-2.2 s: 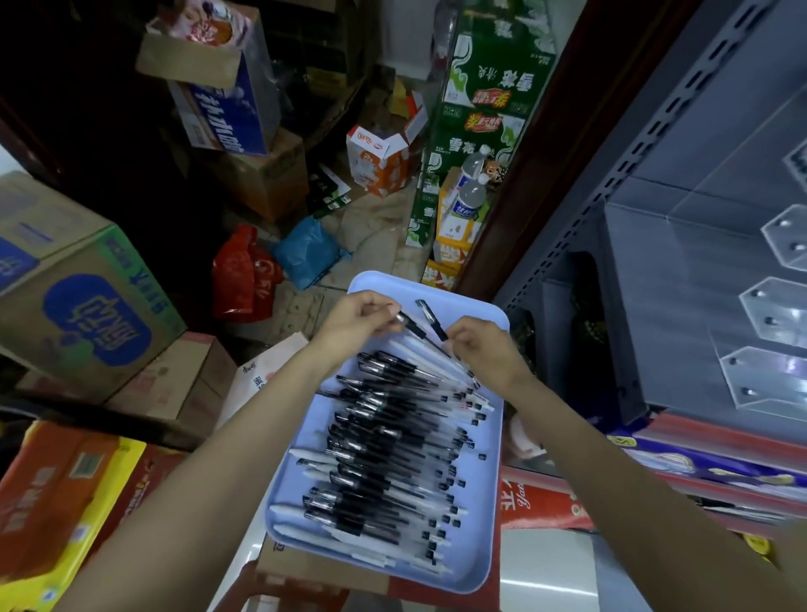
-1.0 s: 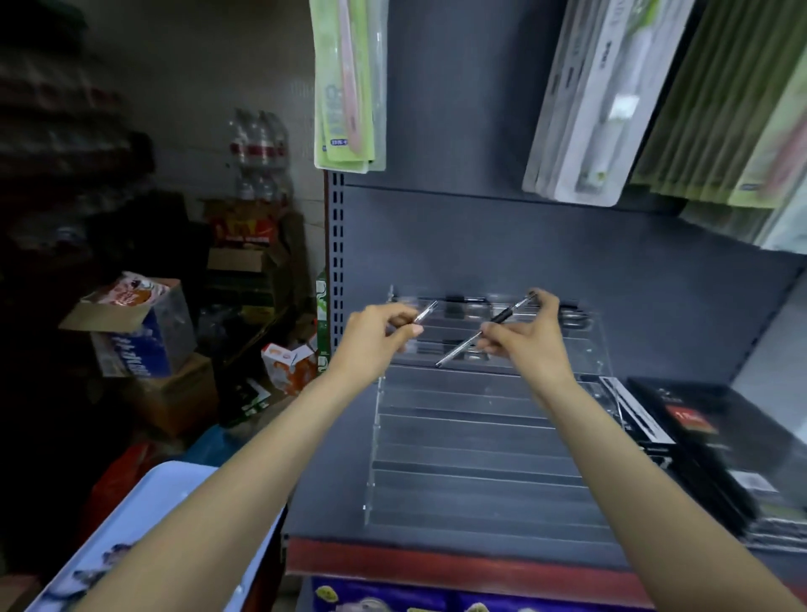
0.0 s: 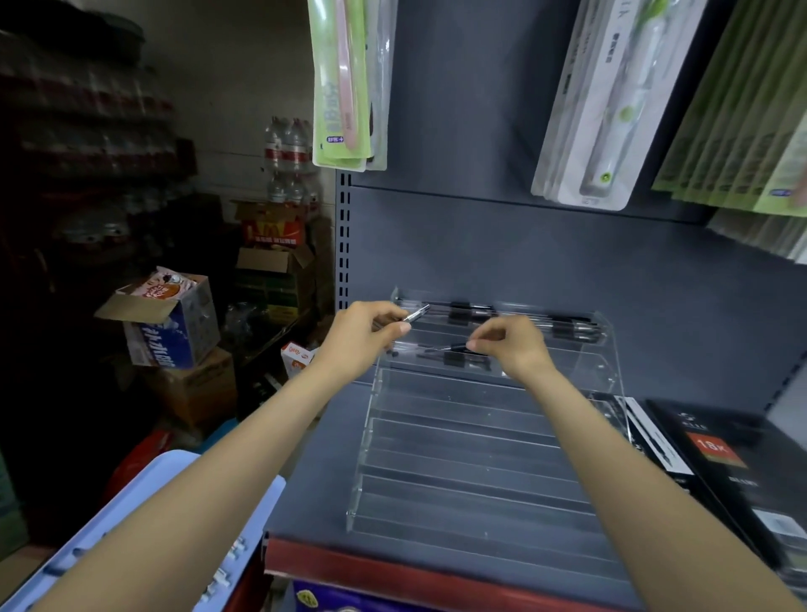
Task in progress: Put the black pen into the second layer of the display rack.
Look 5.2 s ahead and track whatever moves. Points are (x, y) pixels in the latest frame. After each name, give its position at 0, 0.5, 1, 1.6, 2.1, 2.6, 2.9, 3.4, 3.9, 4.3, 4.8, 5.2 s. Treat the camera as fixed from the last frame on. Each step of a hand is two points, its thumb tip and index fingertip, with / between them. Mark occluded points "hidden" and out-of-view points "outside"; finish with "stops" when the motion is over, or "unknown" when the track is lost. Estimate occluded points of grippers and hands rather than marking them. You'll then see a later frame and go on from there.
black gel pen: (412, 315) (424, 318) (443, 327) (443, 352) (425, 350) hidden hidden hidden hidden hidden hidden hidden
black gel pen: hidden hidden hidden hidden hidden hidden hidden hidden (172, 532) (162, 438) (308, 332) (443, 317)
black gel pen: hidden hidden hidden hidden hidden hidden hidden hidden (137, 522) (142, 433) (302, 341) (389, 303)
left hand: (407, 322)/(412, 315) (424, 324)/(429, 315) (446, 333)/(443, 321) (398, 337)/(384, 310) (387, 338)/(383, 327) (212, 401)/(220, 397) (125, 487)/(141, 479) (118, 537)/(136, 521) (124, 523)/(128, 516) (161, 436)/(147, 445) (305, 347)/(295, 364) (394, 306)/(387, 318)
right hand: (466, 345)/(465, 343) (466, 358)/(459, 354) (459, 322)/(456, 322) (483, 348)/(476, 348) (452, 348)/(443, 345) (246, 383)/(240, 374) (180, 487)/(186, 479) (175, 542)/(185, 542) (166, 538)/(176, 536) (166, 453)/(179, 450) (323, 336)/(320, 326) (498, 316)/(496, 313)

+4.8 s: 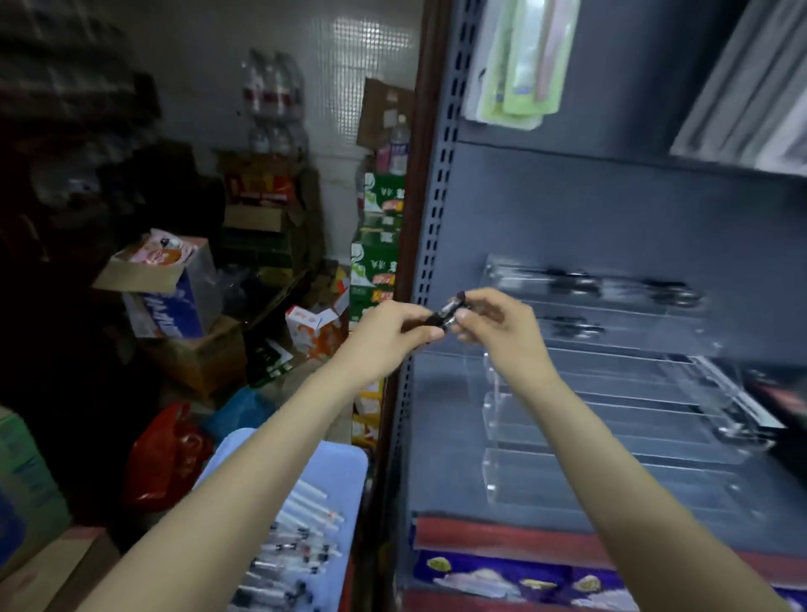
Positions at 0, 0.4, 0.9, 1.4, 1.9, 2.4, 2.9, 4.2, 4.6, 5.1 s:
black gel pen: (451, 310) (587, 290) (559, 315) (575, 320) hidden hidden hidden hidden hidden hidden
black gel pen: (435, 319) (526, 276) (537, 273) (556, 293) (565, 302) (541, 313) hidden hidden hidden hidden
black gel pen: hidden hidden hidden hidden hidden hidden hidden hidden (283, 484) (310, 399)
black gel pen: hidden hidden hidden hidden hidden hidden hidden hidden (262, 500) (228, 438)
left hand: (441, 326)/(429, 344) (534, 279)/(521, 292) (533, 280)/(534, 267) (553, 294)/(554, 285) (504, 294)/(486, 271) (503, 296)/(489, 292) (497, 307)/(491, 298) (205, 511)/(223, 499) (217, 510)/(225, 507) (252, 383)/(257, 381)
right hand: (457, 314)/(452, 302) (630, 286)/(637, 284) (588, 315)/(579, 310) (599, 285)/(586, 279) (609, 295)/(603, 291) (587, 310)/(582, 308) (546, 302)/(538, 296) (288, 523)/(281, 522) (302, 500)/(300, 500) (306, 419)/(306, 415)

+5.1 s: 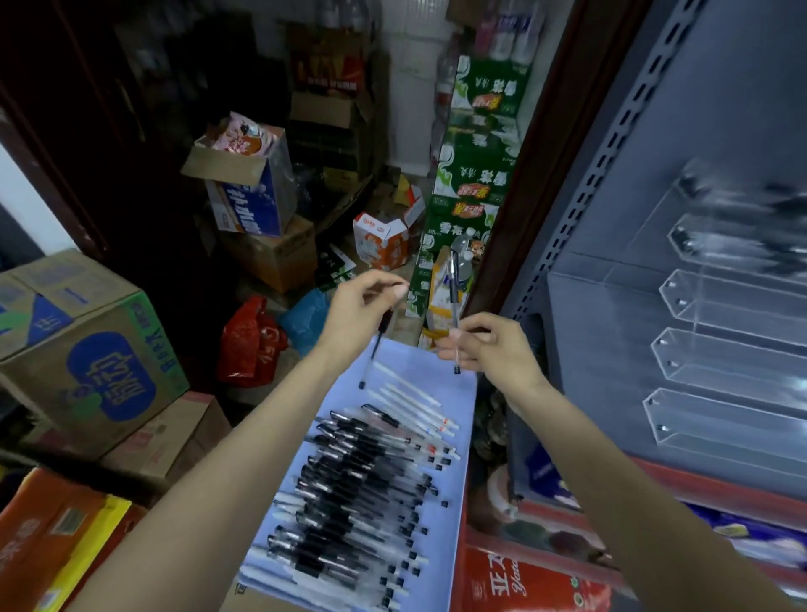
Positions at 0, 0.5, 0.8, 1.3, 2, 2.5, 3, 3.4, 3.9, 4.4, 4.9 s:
black gel pen: (454, 312) outside outside outside outside outside hidden hidden hidden hidden hidden
black gel pen: (377, 341) (677, 235) outside outside outside outside outside outside outside hidden hidden
left hand: (401, 287)/(407, 286) (723, 261)/(707, 258) outside outside outside outside outside outside outside (367, 372)/(369, 365) (328, 421)/(343, 415)
right hand: (453, 332)/(451, 327) (748, 239)/(756, 246) outside outside outside outside outside outside outside (421, 371)/(412, 355) (401, 422)/(399, 417)

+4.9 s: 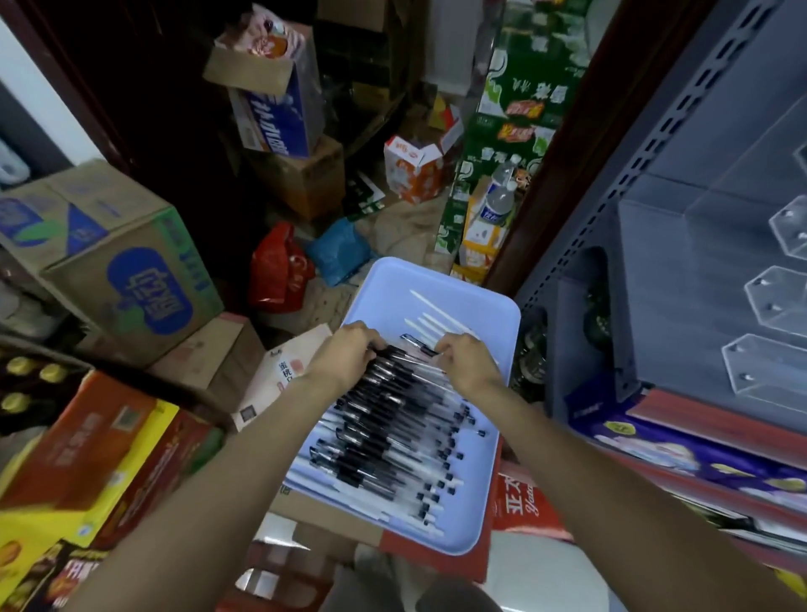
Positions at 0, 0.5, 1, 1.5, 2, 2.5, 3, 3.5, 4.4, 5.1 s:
black gel pen: (426, 348) (438, 355) (475, 297) outside outside outside outside hidden hidden hidden
black gel pen: hidden (386, 348) (421, 273) outside outside outside outside outside hidden hidden
left hand: (365, 349)/(380, 345) (362, 345)/(373, 336) (413, 273)/(408, 263) outside outside outside outside outside outside (372, 356)/(382, 342)
right hand: (440, 355)/(437, 350) (450, 356)/(451, 361) (474, 286)/(468, 280) outside outside outside outside outside outside (439, 375)/(434, 355)

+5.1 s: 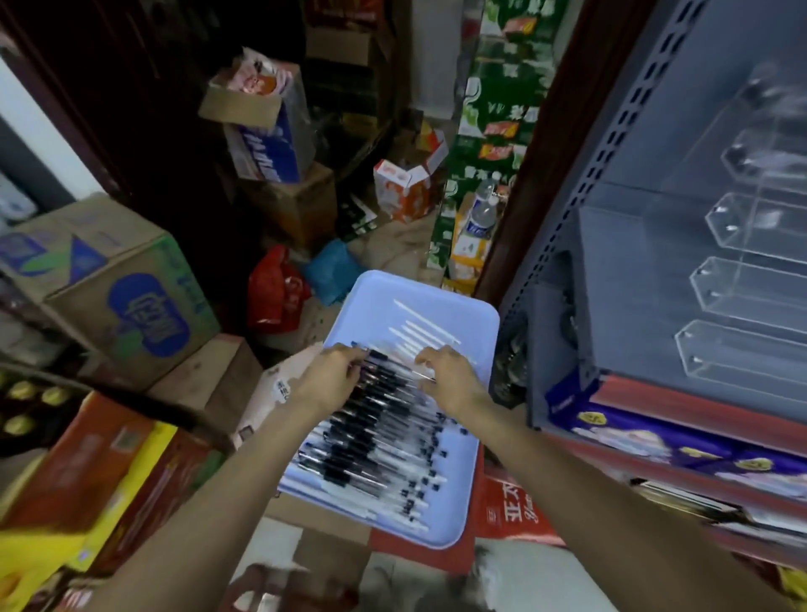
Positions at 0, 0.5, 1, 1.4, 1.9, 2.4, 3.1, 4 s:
black gel pen: hidden (412, 360) (417, 328) (457, 259) outside outside hidden hidden
black gel pen: hidden (382, 360) (390, 347) (423, 284) (773, 172) outside outside outside
left hand: (355, 362)/(366, 350) (349, 353)/(361, 338) (365, 346)/(366, 347) (417, 237)/(413, 249) (800, 209)/(797, 203) outside outside outside
right hand: (421, 378)/(416, 359) (439, 370)/(436, 381) (429, 345)/(427, 349) (461, 275)/(456, 279) outside outside outside outside

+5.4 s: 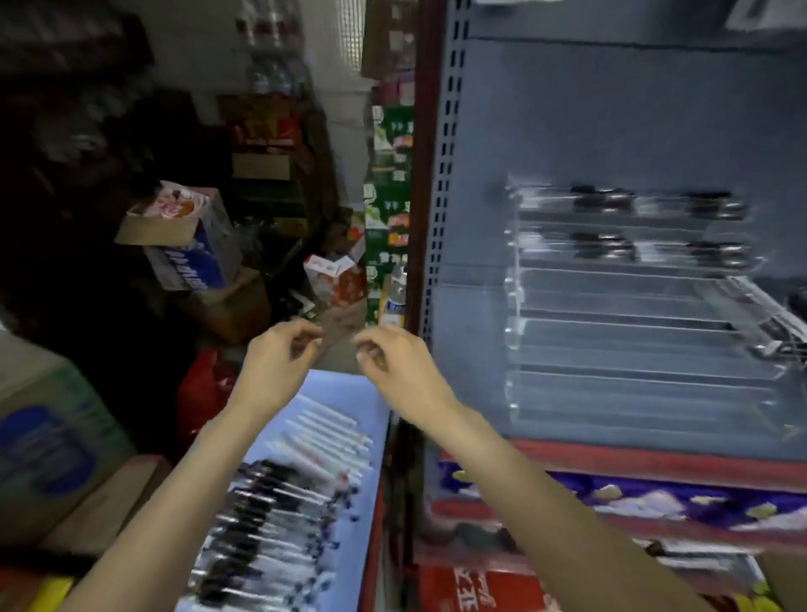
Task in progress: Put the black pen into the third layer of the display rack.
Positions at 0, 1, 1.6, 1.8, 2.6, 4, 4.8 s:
black gel pen: hidden hidden (290, 445) (302, 398) (665, 227) (723, 243) hidden
black gel pen: hidden hidden (258, 447) (278, 397) (644, 227) (703, 216) (697, 281)
left hand: (319, 339)/(323, 331) (242, 475)/(241, 472) (234, 423)/(233, 423) (247, 369)/(249, 369) (662, 235)/(646, 257) (722, 221)/(694, 227) (687, 277)/(683, 274)
right hand: (360, 350)/(351, 340) (291, 484)/(298, 472) (277, 453)/(283, 451) (289, 411)/(295, 405) (692, 232)/(698, 220) (782, 227)/(784, 205) (764, 264)/(779, 230)

